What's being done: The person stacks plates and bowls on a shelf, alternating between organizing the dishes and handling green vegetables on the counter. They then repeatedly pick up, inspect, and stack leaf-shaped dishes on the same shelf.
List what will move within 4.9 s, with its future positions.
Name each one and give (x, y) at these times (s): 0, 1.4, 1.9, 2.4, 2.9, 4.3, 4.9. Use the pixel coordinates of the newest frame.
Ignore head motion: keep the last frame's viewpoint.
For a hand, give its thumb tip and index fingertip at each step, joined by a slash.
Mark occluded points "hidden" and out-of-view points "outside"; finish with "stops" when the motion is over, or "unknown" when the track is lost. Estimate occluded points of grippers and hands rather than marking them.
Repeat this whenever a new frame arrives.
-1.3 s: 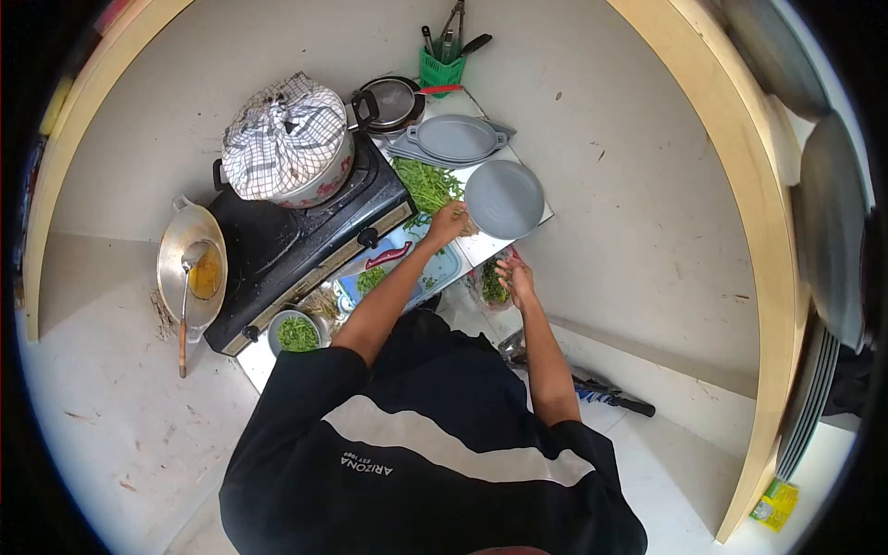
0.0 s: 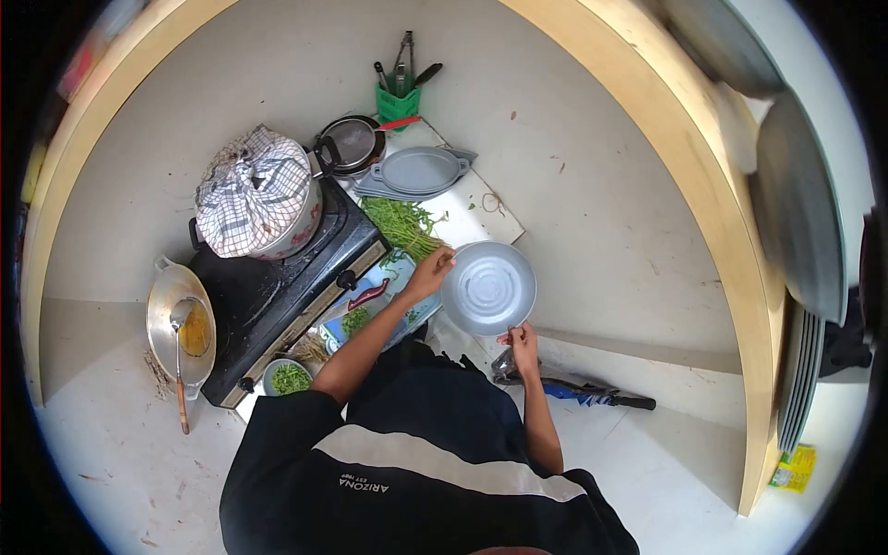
round grey plate: (488, 287) (733, 525) (830, 372) (815, 353) (809, 385) stops
left hand: (455, 263)/(455, 257) (717, 536)/(682, 528) (840, 395)/(815, 383) (824, 362)/(804, 356) (686, 388)/(652, 398) (382, 210)/(386, 205) (390, 174)/(377, 170)
right hand: (510, 327)/(507, 326) (749, 539)/(756, 519) (838, 389)/(834, 374) (826, 365)/(821, 361) (787, 510)/(794, 494) (449, 234)/(443, 233) (465, 173)/(470, 164)

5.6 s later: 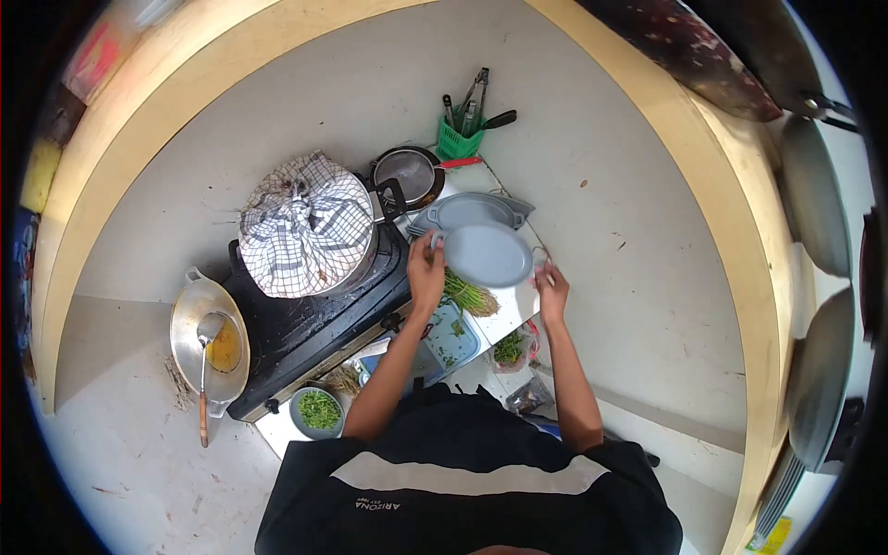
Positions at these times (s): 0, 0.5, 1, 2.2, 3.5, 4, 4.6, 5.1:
oval grey dish with handles: (487, 255) (516, 335) (579, 459) (813, 481) (801, 467) stops
left hand: (440, 244)/(436, 231) (455, 326)/(455, 309) (504, 442)/(506, 421) unknown
right hand: (540, 269)/(541, 265) (579, 354)/(577, 344) (631, 488)/(637, 477) unknown

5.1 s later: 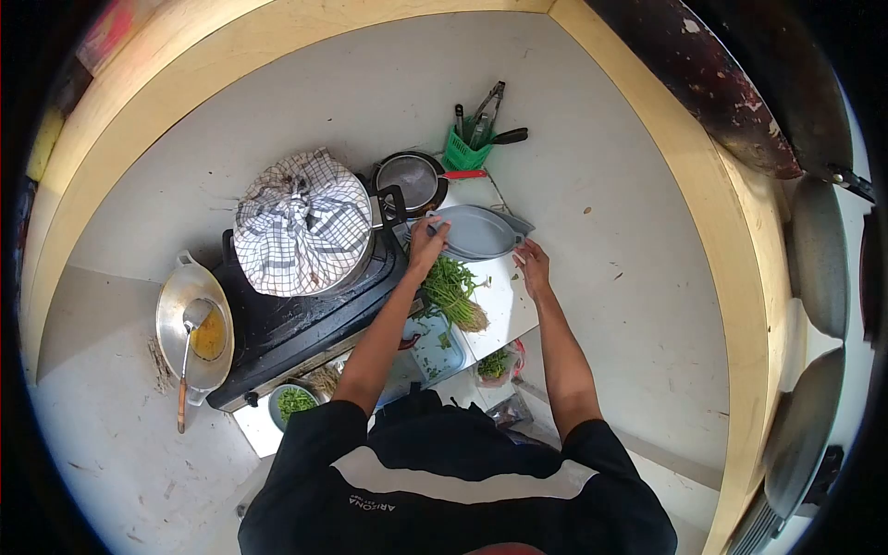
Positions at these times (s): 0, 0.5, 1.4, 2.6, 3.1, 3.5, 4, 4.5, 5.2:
oval grey dish with handles: (475, 232) (487, 316) (553, 449) hidden (798, 487) (791, 496) (788, 505) stops
left hand: (446, 224)/(440, 219) (438, 300)/(435, 290) (515, 454)/(518, 439) unknown
right hand: (521, 248)/(524, 239) (539, 334)/(537, 330) (598, 496)/(600, 489) unknown

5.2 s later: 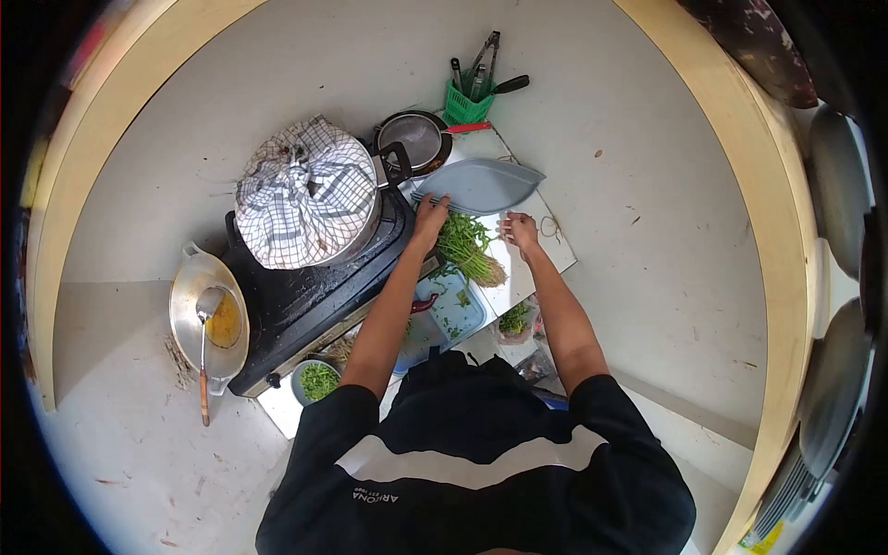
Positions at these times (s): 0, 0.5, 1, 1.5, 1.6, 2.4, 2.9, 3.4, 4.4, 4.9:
leaf-shaped grey dish: (479, 185) (479, 185) (481, 185) (508, 223) (515, 243) (570, 388) (616, 525) outside (758, 528) (760, 525)
left hand: (449, 198)/(435, 194) (445, 196)/(432, 193) (449, 193)/(441, 199) (456, 222)/(432, 207) (462, 238)/(435, 217) (517, 374)/(525, 345) (592, 513)/(592, 495) outside (747, 552)/(757, 544) (685, 530)/(700, 528)
right hand: (508, 213)/(505, 216) (500, 206)/(503, 217) (503, 206)/(501, 215) (527, 255)/(523, 265) (536, 276)/(529, 286) (614, 413)/(610, 404) (631, 545)/(619, 550) outside (755, 535)/(755, 531) (669, 517)/(672, 513)

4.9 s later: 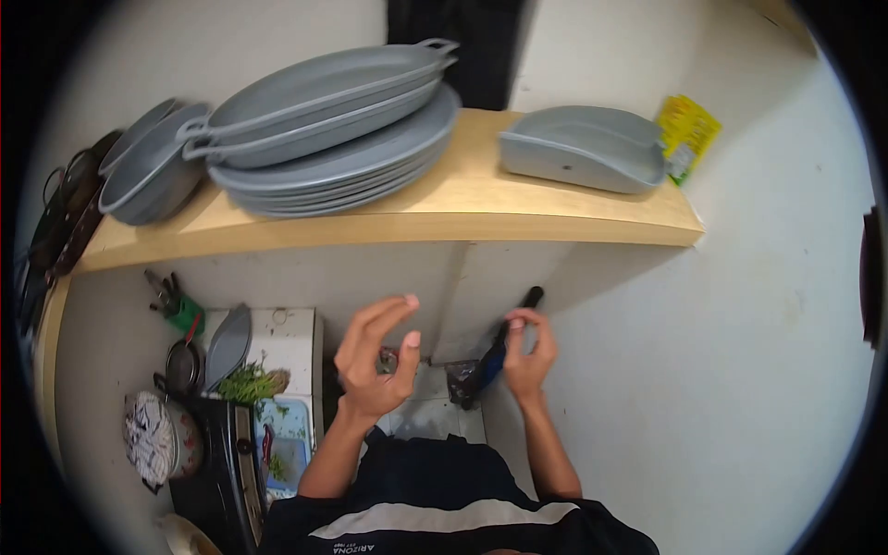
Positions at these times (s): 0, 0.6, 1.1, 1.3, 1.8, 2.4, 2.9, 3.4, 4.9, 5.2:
leaf-shaped grey dish: (228, 347) (228, 347) (228, 347) (228, 347) (228, 347) (229, 349) (229, 348) (237, 345) (502, 403) (598, 364)
left hand: (412, 330)/(408, 303) (300, 349)/(304, 343) (235, 389)/(239, 385) (225, 397)/(230, 393) (212, 384)/(214, 381) (224, 374)/(221, 382) (220, 369)/(219, 377) (213, 382)/(188, 382) (413, 428)/(404, 391) (466, 409)/(458, 385)
right hand: (520, 323)/(518, 316) (354, 364)/(345, 360) (277, 379)/(271, 380) (264, 384)/(258, 386) (263, 358)/(263, 364) (241, 346)/(250, 351) (244, 346)/(249, 351) (264, 346)/(269, 355) (585, 409)/(598, 383) (691, 375)/(693, 347)

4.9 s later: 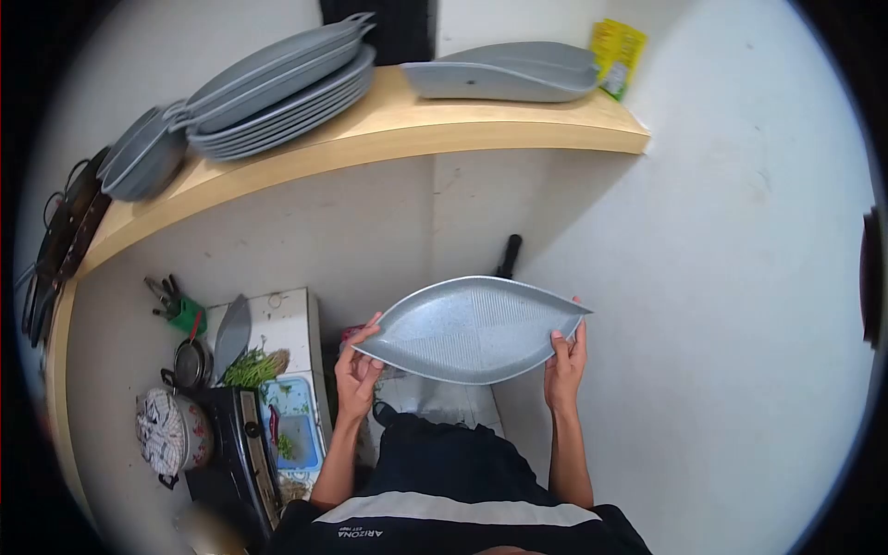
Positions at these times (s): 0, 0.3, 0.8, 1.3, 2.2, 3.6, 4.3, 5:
leaf-shaped grey dish: (470, 329) (547, 259) (524, 19) (508, 45) (489, 53) hidden hidden hidden
left hand: (384, 359)/(374, 325) (407, 307)/(397, 284) (422, 23)/(407, 21) (437, 32)/(415, 39) (359, 215)/(340, 187) (230, 382)/(233, 376) (220, 362)/(228, 367) (226, 361)/(225, 373)
right hand: (559, 329)/(571, 304) (657, 270)/(656, 244) (630, 34)/(626, 41) (594, 55)/(596, 65) (594, 178)/(576, 178) (262, 353)/(263, 360) (248, 344)/(255, 339) (249, 347)/(255, 332)

